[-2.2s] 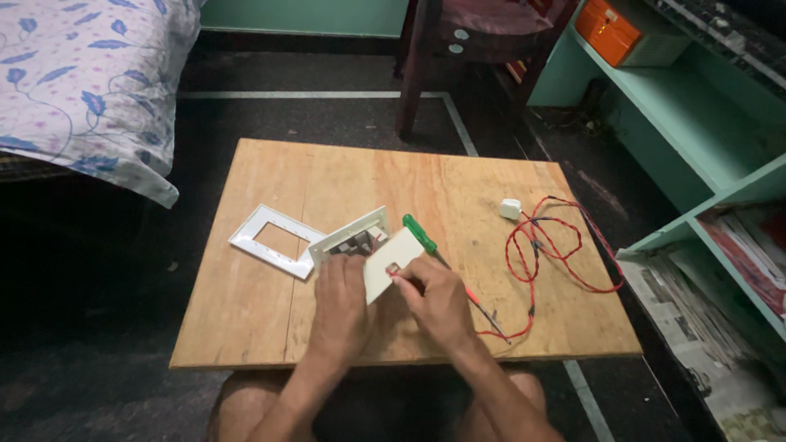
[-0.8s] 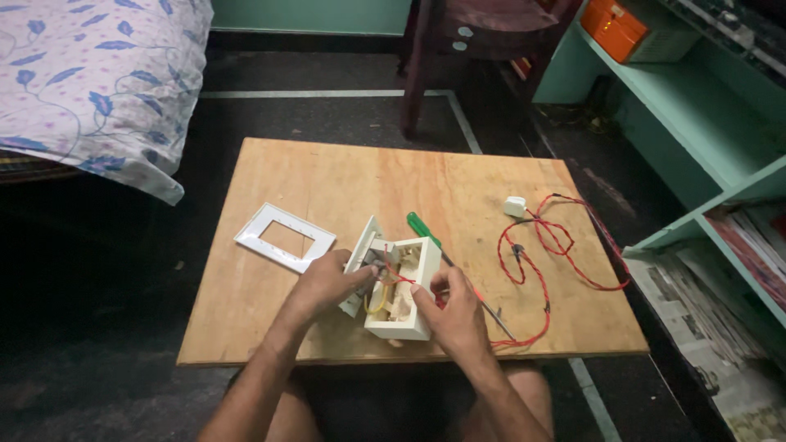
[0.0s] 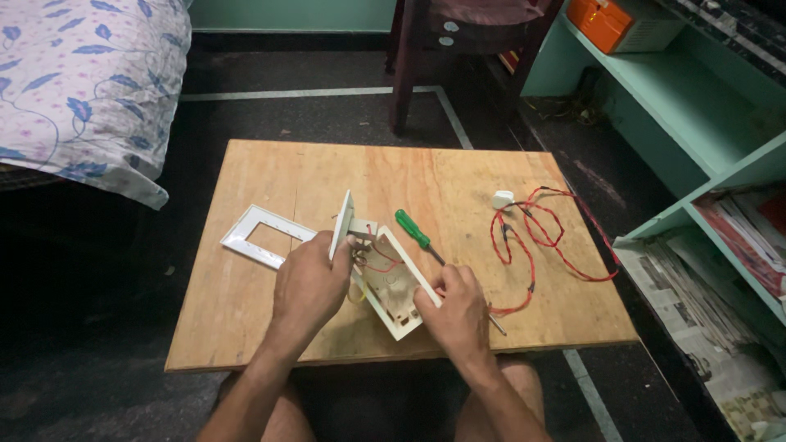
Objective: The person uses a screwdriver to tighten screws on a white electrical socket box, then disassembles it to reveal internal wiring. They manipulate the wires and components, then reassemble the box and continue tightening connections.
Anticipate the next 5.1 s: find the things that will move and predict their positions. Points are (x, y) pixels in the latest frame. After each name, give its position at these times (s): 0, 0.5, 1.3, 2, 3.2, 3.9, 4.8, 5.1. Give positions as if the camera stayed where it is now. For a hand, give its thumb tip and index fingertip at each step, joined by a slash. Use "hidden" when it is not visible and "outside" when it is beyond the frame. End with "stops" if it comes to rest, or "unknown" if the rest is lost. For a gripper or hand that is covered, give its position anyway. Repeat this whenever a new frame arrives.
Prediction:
white socket plate with wired module: (344, 239) (325, 240) (321, 280) (348, 295) (346, 294) (341, 292) stops
cream plastic socket box: (395, 282) (395, 283) (434, 284) (434, 275) stops
red twisted cord with white plug: (538, 237) (533, 237) (528, 236) (523, 225) stops
left hand: (349, 237)/(341, 249) (331, 236)/(324, 246) (286, 258)/(319, 260) (330, 278)/(328, 286) (324, 298)/(314, 283) (320, 310)/(317, 307) (329, 310)/(328, 299) (281, 295)/(279, 309)
right hand: (424, 288)/(438, 285) (428, 291)/(439, 288) (464, 286)/(479, 284) (409, 322)/(415, 287) (364, 327)/(362, 309) (484, 275)/(485, 269) (360, 319)/(351, 296) (363, 308)/(355, 297)

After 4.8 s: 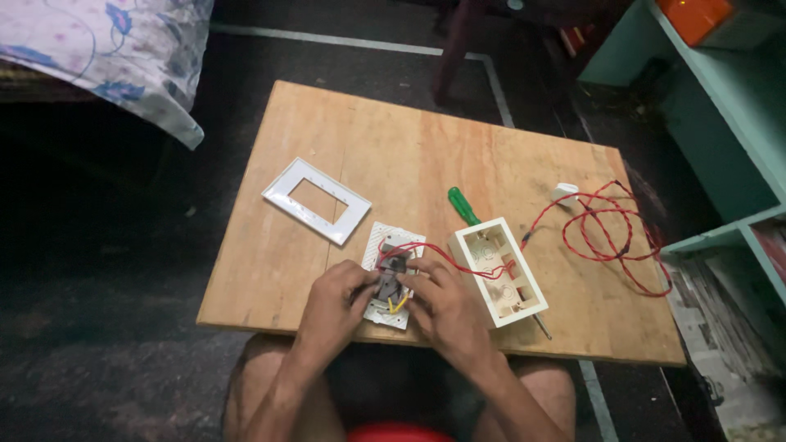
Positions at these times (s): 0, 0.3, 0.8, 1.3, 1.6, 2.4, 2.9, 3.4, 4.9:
white socket plate with wired module: (392, 276) (389, 271) (393, 267) (393, 268) (391, 266) (391, 267) (387, 266) (392, 258) (389, 259)
green-handled screwdriver: (472, 220) (472, 220) (472, 220) (472, 220) (472, 220) (472, 220) (472, 220) (471, 218) (492, 116)
left hand: (376, 286)/(377, 274) (327, 262)/(321, 276) (397, 291)/(390, 285) (389, 291)/(383, 288) (387, 292)/(388, 286) (386, 289)/(376, 283) (367, 272)/(366, 264) (399, 292)/(370, 247) (432, 190)/(435, 180)
right hand: (409, 302)/(403, 276) (413, 290)/(406, 278) (418, 290)/(418, 273) (413, 291)/(413, 275) (412, 291)/(413, 278) (415, 283)/(408, 270) (460, 285)/(464, 284) (470, 224)/(482, 213) (512, 88)/(546, 44)

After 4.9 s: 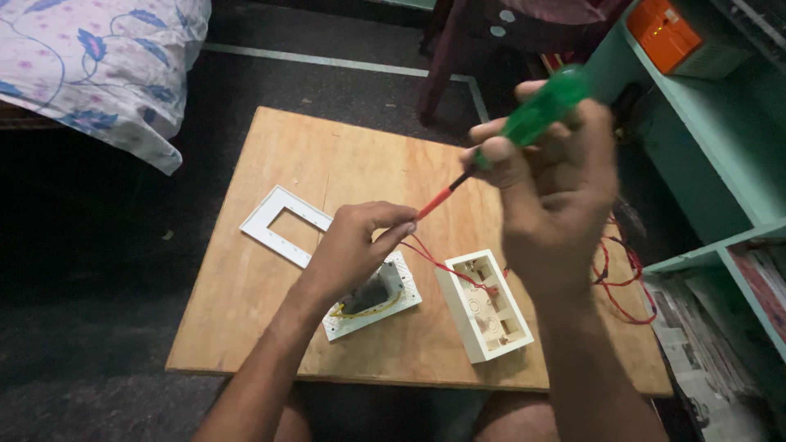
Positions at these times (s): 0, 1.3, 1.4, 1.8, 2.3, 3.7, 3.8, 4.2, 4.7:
white socket plate with wired module: (371, 297) (368, 298) (368, 300) (369, 301) (368, 302) (383, 298) (385, 299) stops
green-handled screwdriver: (473, 168) (419, 182) (416, 183) (413, 192) (415, 182) (416, 183) (422, 177) (435, 172) (417, 185)
left hand: (415, 226)/(418, 214) (394, 249)/(399, 234) (397, 244)/(400, 230) (404, 240)/(402, 229) (407, 227)/(396, 220) (411, 224)/(403, 215) (409, 223)/(410, 212) (412, 226)/(418, 210) (413, 226)/(406, 223)
right hand: (493, 136)/(526, 94) (411, 162)/(433, 125) (415, 163)/(424, 123) (401, 192)/(405, 171) (407, 193)/(401, 177) (410, 204)/(407, 187) (417, 200)/(409, 185) (426, 200)/(420, 184) (408, 215)/(409, 193)

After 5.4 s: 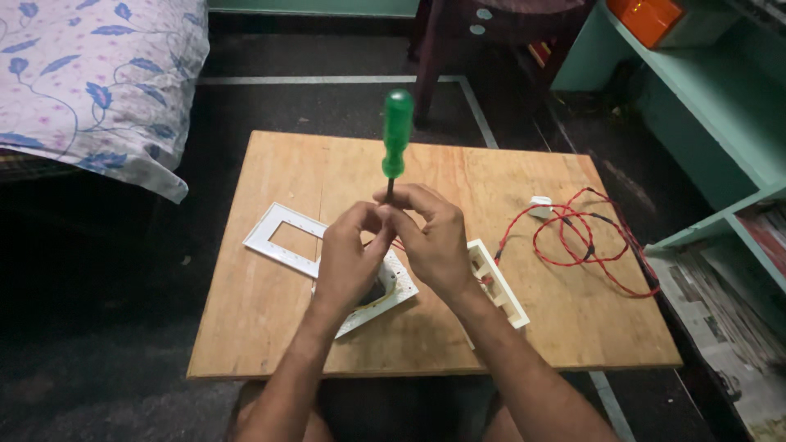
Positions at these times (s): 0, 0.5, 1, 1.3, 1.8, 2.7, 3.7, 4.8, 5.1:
green-handled screwdriver: (392, 182) (395, 175) (404, 177) (436, 177) (420, 198) (430, 224) (422, 220) (424, 221) (425, 230)
left hand: (391, 219)/(386, 210) (391, 222)/(383, 217) (395, 226)/(385, 210) (401, 252)/(397, 239) (395, 261)/(395, 250) (410, 261)/(409, 249) (408, 255)/(398, 247) (416, 257)/(414, 250) (414, 256)/(406, 245)
right hand: (382, 209)/(379, 194) (388, 207)/(384, 190) (391, 209)/(386, 195) (414, 213)/(412, 197) (402, 227)/(402, 213) (411, 245)/(412, 232) (405, 241)/(404, 222) (413, 238)/(407, 223) (414, 237)/(409, 222)

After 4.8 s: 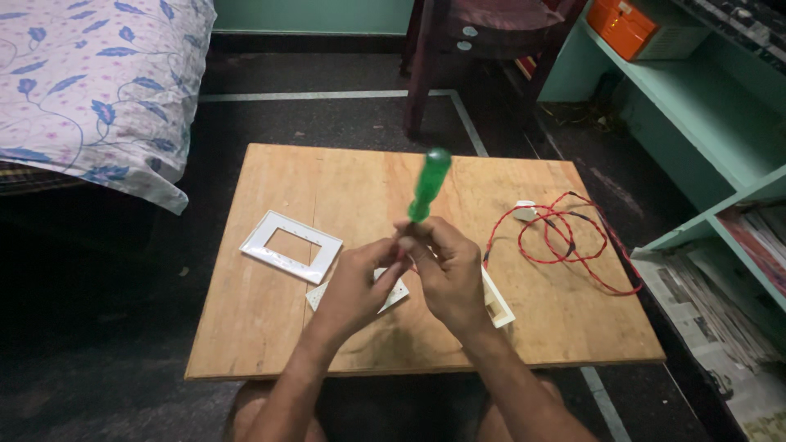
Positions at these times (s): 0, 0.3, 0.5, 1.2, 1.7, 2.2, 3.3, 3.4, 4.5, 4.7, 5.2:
white socket plate with wired module: (378, 292) (379, 290) (379, 292) (380, 294) (379, 291) (380, 297) (362, 293) (361, 294) (365, 290) (357, 290) (353, 290)
green-handled screwdriver: (415, 223) (416, 232) (420, 219) (416, 224) (420, 219) (414, 227) (426, 232) (429, 233) (443, 234) (399, 268) (382, 265)
left hand: (408, 258)/(407, 252) (406, 258)/(399, 247) (405, 257)/(397, 253) (403, 258)/(396, 251) (406, 254)/(406, 237) (409, 255)/(398, 248) (400, 293)/(383, 262) (397, 293)/(385, 268) (349, 302)/(345, 289) (374, 314)/(368, 297) (369, 306)/(365, 294)
right hand: (405, 240)/(399, 226) (406, 239)/(401, 225) (409, 237)/(404, 219) (401, 241)/(402, 218) (412, 234)/(406, 213) (403, 238)/(400, 220) (422, 236)/(409, 228) (424, 240)/(410, 233) (447, 248)/(436, 245) (397, 284)/(400, 277) (380, 278)/(387, 273)

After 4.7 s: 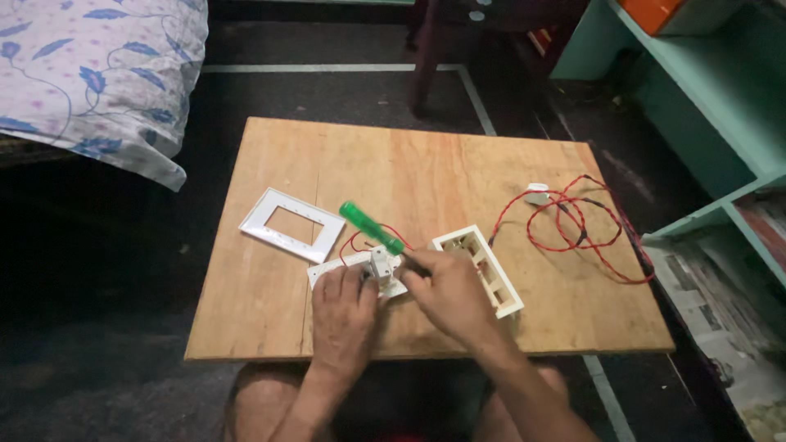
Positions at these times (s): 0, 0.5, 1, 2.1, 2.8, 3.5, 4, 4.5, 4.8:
green-handled screwdriver: (407, 255) (389, 251) (395, 247) (397, 260) (399, 265) (410, 283) (364, 296) (387, 283) (411, 257)
left hand: (379, 302)/(373, 284) (374, 294)/(370, 282) (303, 278)/(301, 263) (327, 311)/(298, 258) (341, 321)/(307, 254) (342, 321)/(310, 262) (338, 319)/(306, 270) (306, 299)/(306, 281) (361, 313)/(347, 274)
right hand: (404, 272)/(407, 266) (386, 266)/(393, 260) (390, 278)/(393, 243) (393, 278)/(400, 276) (393, 283)/(390, 276) (395, 308)/(402, 299) (354, 322)/(360, 308) (378, 297)/(385, 286) (386, 278)/(406, 258)

